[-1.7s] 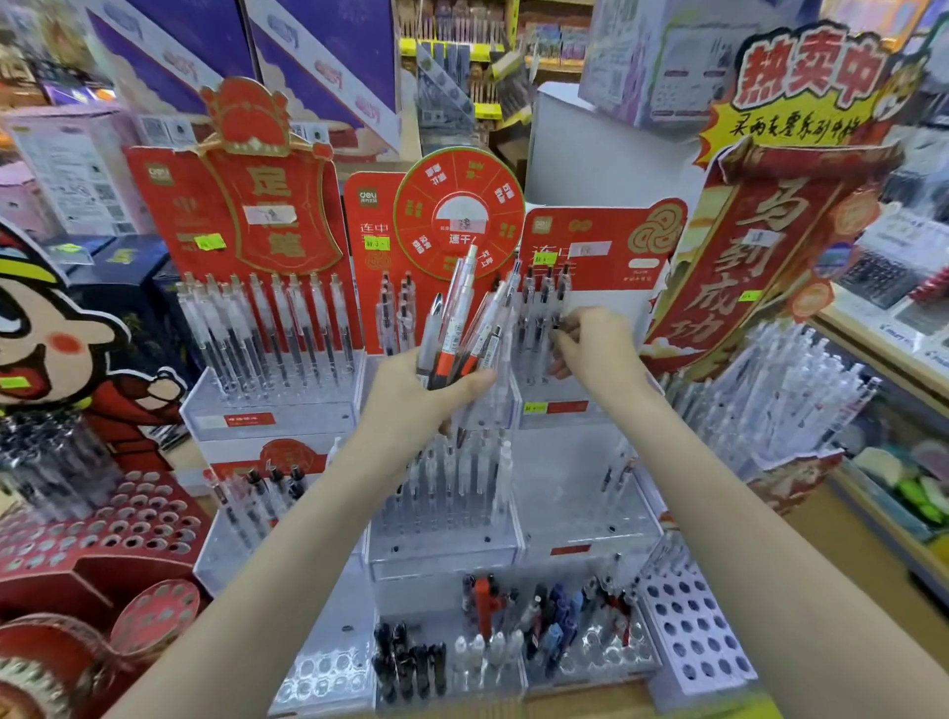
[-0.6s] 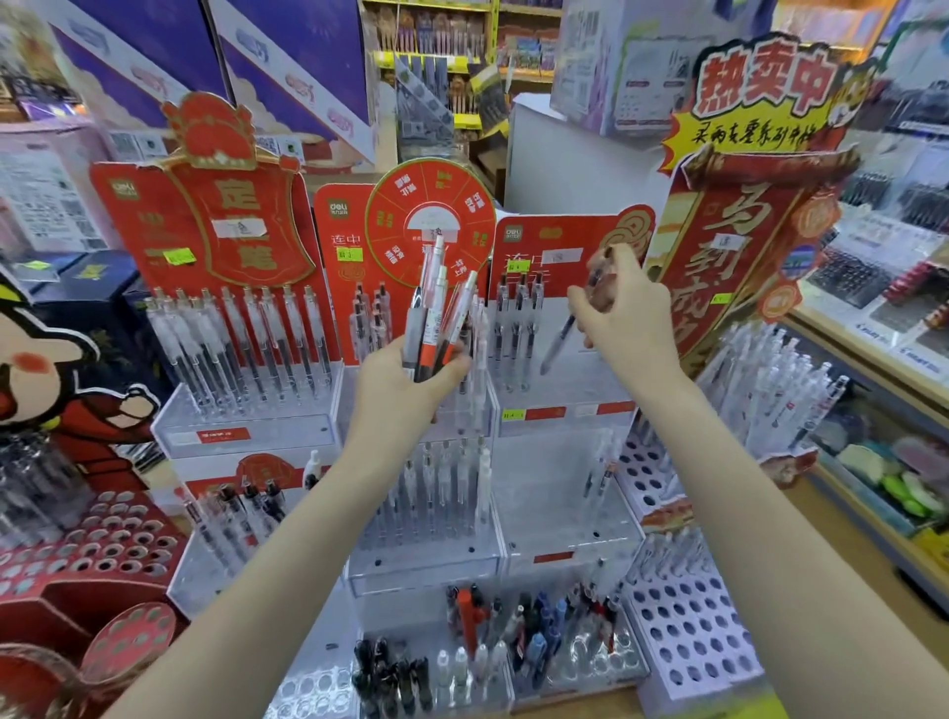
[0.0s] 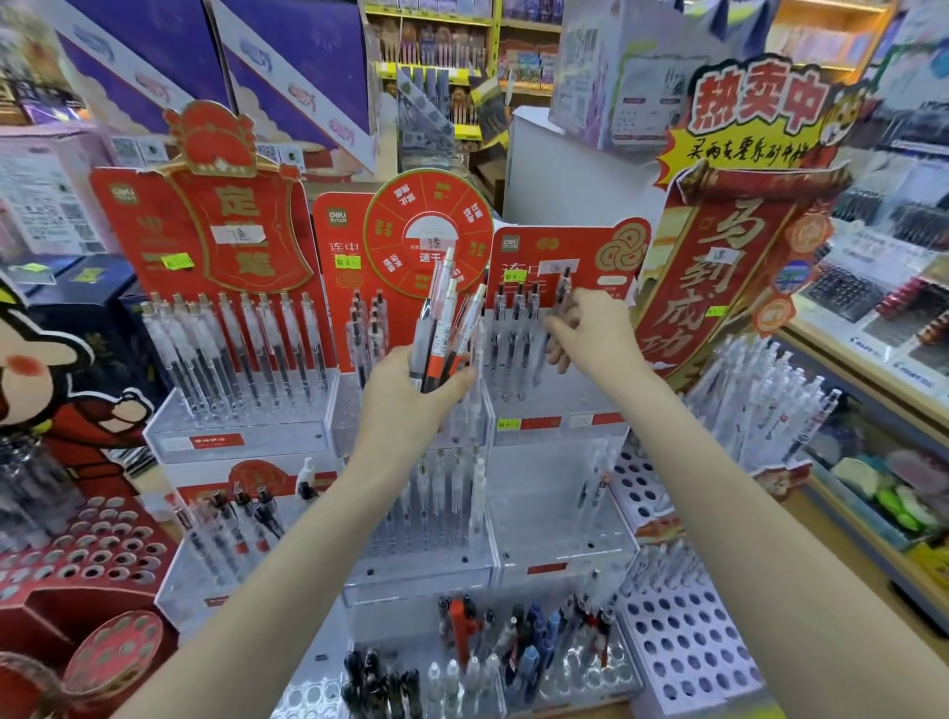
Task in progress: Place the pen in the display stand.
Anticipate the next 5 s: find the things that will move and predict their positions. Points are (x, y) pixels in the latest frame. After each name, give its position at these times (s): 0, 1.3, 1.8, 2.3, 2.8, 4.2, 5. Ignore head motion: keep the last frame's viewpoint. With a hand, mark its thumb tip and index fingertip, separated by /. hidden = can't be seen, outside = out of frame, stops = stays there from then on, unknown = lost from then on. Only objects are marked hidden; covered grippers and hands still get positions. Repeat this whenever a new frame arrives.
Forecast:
small bunch of gel pens: (443, 329) (411, 398) (86, 369) (148, 383) (96, 387) (146, 390) (151, 396)
clear pen with gold clicker: hidden (470, 400) (262, 321) (219, 350) hidden hidden hidden
left hand: (469, 360)/(459, 358) (445, 444)/(443, 438) (132, 401)/(131, 414) (166, 412)/(161, 414) (126, 415)/(110, 410) (159, 414)/(167, 411) (169, 409)/(176, 405)
right hand: (543, 312)/(553, 325) (471, 378)/(470, 389) (269, 293)/(281, 313) (221, 338)/(220, 358) (130, 356)/(150, 369) (242, 354)/(244, 381) (267, 310)/(273, 317)

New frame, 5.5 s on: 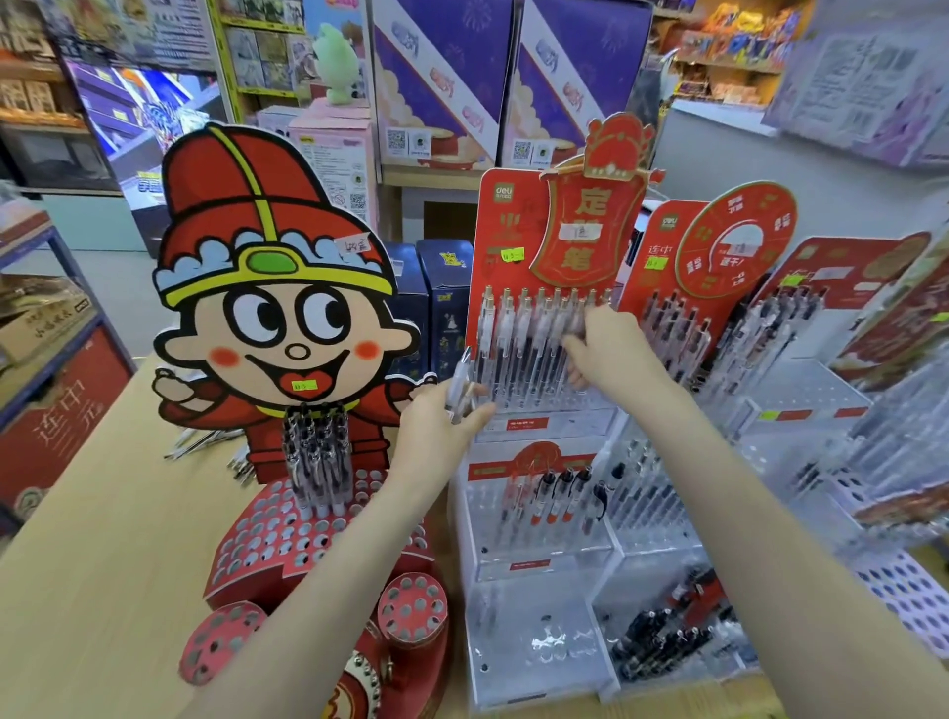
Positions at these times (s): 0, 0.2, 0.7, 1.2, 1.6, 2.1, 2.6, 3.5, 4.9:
clear pen with gold clicker: hidden hidden (504, 428) (596, 363) (602, 318) (593, 340) hidden hidden hidden
clear gel pen: hidden hidden hidden (450, 379) (472, 381) (470, 385) (504, 408) (582, 408) (886, 343)
left hand: (487, 396)/(483, 389) (490, 397)/(486, 390) (514, 423)/(529, 415) (493, 405)/(503, 396) (494, 396)/(492, 387) (496, 396)/(494, 387) (513, 422)/(505, 416) (492, 412)/(504, 395) (722, 397)/(742, 361)
right hand: (569, 333)/(578, 354) (566, 336)/(571, 356) (552, 380)/(546, 379) (609, 357)/(604, 356) (593, 308)/(600, 317) (577, 343)/(588, 370) (518, 392)/(515, 393) (566, 417)/(575, 409) (833, 343)/(853, 361)

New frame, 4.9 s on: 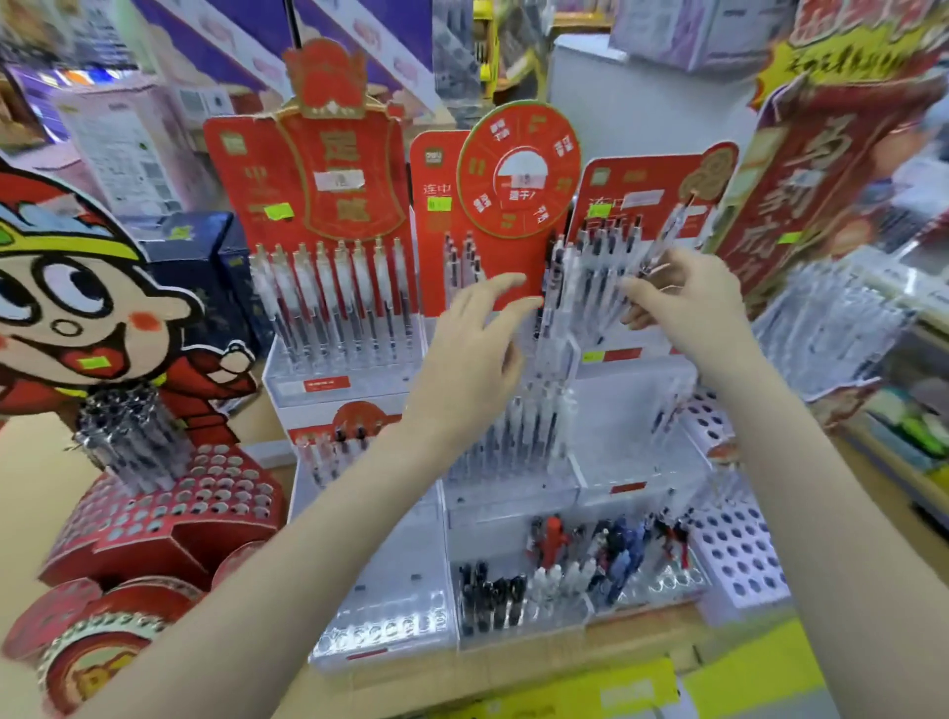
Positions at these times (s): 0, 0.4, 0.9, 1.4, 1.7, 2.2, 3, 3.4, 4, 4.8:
clear gel pen: (652, 264) (661, 256) (667, 246) (649, 263) (640, 261) hidden hidden hidden hidden hidden
handful of orange-banded pens: hidden hidden hidden hidden hidden hidden (177, 415) (92, 514) (59, 531) outside
bunch of mixed gel pens: hidden hidden hidden hidden hidden hidden hidden (107, 415) outside (97, 544)
left hand: (501, 337)/(524, 299) (587, 288)/(598, 259) (578, 284)/(577, 266) (568, 298)/(571, 277) (548, 289)/(557, 272) outside outside (101, 437)/(115, 413) outside (82, 556)/(83, 538)
right hand: (624, 272)/(641, 288) (642, 262)/(662, 278) (648, 256)/(656, 263) (628, 285)/(638, 293) (656, 299)/(663, 311) outside (145, 435)/(184, 412) (63, 567)/(76, 545) (29, 567)/(59, 555) outside

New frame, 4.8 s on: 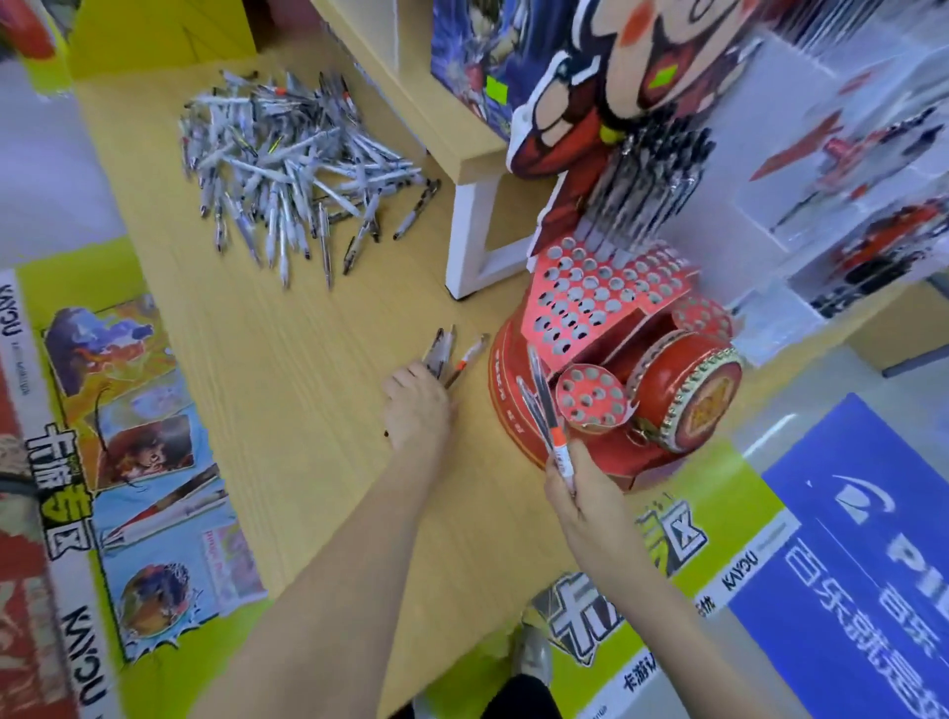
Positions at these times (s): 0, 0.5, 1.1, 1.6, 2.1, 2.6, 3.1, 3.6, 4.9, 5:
handful of orange-banded pens: (547, 418) (626, 434) (528, 325) (451, 355) (504, 342) (650, 350) (835, 312) outside outside outside
bunch of mixed gel pens: (440, 371) (484, 471) (464, 449) (394, 462) (396, 418) (425, 393) (637, 301) outside outside outside
left hand: (438, 384)/(412, 373) (485, 448)/(492, 458) (484, 408)/(483, 413) (421, 415)/(431, 431) (458, 364)/(436, 393) (474, 353)/(464, 365) (706, 227)/(687, 268) outside outside outside
right hand: (546, 462)/(540, 466) (600, 442)/(608, 463) (496, 310)/(498, 335) (424, 348)/(421, 348) (476, 322)/(478, 351) (616, 336)/(619, 359) (790, 310)/(796, 341) outside outside outside

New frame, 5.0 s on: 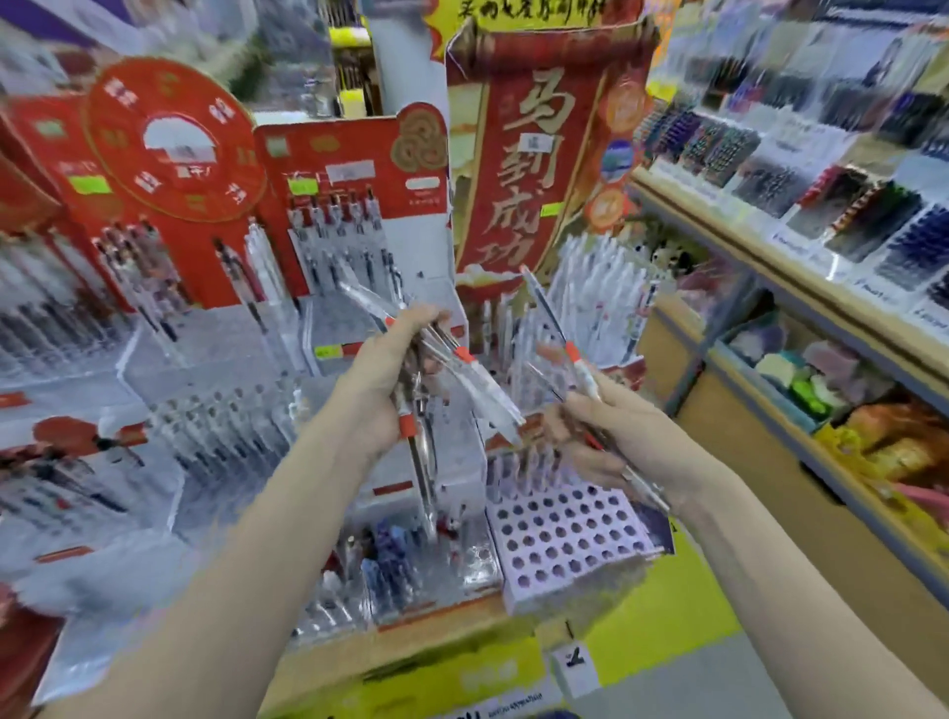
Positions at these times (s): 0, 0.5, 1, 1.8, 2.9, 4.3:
handful of orange-banded pens: (589, 388) (512, 378) hidden hidden hidden hidden
bunch of mixed gel pens: (418, 378) (424, 369) (396, 378) outside outside outside
clear pen with black ink: hidden hidden hidden outside (51, 295) hidden
clear pen with orange band: hidden hidden (594, 369) outside (49, 226) outside
left hand: (438, 310)/(450, 324) (480, 325)/(458, 340) (416, 318)/(432, 331) outside outside outside
right hand: (558, 399)/(526, 359) (510, 407)/(546, 428) (545, 388)/(523, 372) outside (30, 239)/(67, 243) outside

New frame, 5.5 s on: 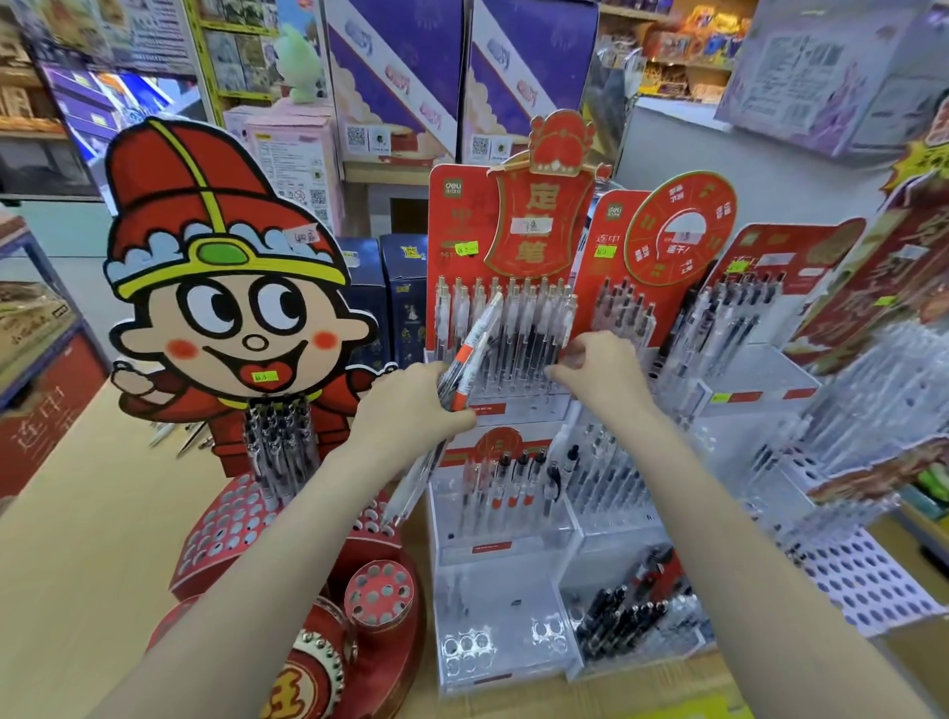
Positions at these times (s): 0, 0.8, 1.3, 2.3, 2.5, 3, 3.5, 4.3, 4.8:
clear pen with orange band: hidden hidden (480, 336) (564, 311) (552, 330) (548, 333) (548, 331) (548, 334) hidden
clear pen with orange band: hidden hidden hidden (475, 384) (476, 384) (474, 383) (474, 385) (472, 386) (593, 318)
left hand: (475, 403)/(448, 362) (474, 407)/(449, 371) (469, 406)/(443, 390) (468, 409)/(436, 401) (469, 408)/(439, 393) (468, 405)/(442, 392) (469, 407)/(439, 387) (469, 411)/(444, 387) (490, 410)/(448, 357)
right hand: (546, 358)/(569, 361) (548, 329)/(573, 347) (554, 320)/(566, 343) (547, 288)/(564, 295) (534, 316)/(552, 316) (540, 328)/(550, 338) (539, 326)/(548, 346) (542, 338)/(559, 378) (631, 284)/(622, 298)

